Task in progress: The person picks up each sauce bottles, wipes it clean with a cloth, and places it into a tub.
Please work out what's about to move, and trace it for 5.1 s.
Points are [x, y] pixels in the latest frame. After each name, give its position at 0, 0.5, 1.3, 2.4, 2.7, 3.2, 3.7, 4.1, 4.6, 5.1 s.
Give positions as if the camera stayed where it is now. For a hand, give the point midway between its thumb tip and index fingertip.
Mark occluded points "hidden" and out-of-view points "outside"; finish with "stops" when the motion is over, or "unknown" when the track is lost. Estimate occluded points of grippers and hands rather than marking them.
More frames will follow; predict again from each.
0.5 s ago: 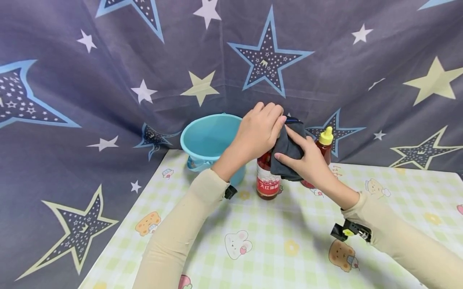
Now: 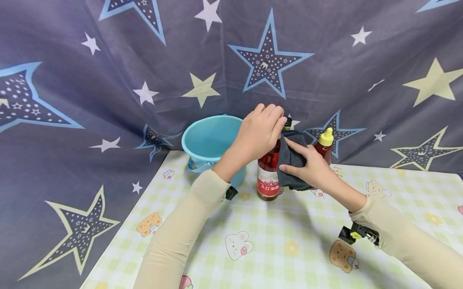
dark gray cloth: [293, 161] [294, 165] [294, 178] [293, 191] [294, 193] [294, 193] [300, 187] [310, 150] [297, 137] [294, 144]
right hand: [276, 151] [278, 157] [277, 169] [274, 184] [273, 189] [275, 188] [283, 179] [297, 142] [283, 125] [274, 133]

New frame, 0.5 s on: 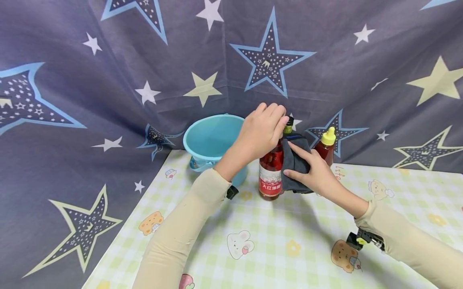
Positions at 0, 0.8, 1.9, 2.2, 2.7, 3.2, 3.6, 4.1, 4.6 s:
dark gray cloth: [296, 165] [296, 178] [295, 190] [296, 193] [295, 192] [302, 186] [312, 150] [299, 136] [296, 143]
right hand: [280, 157] [279, 168] [276, 183] [275, 189] [277, 187] [285, 179] [299, 141] [285, 124] [275, 133]

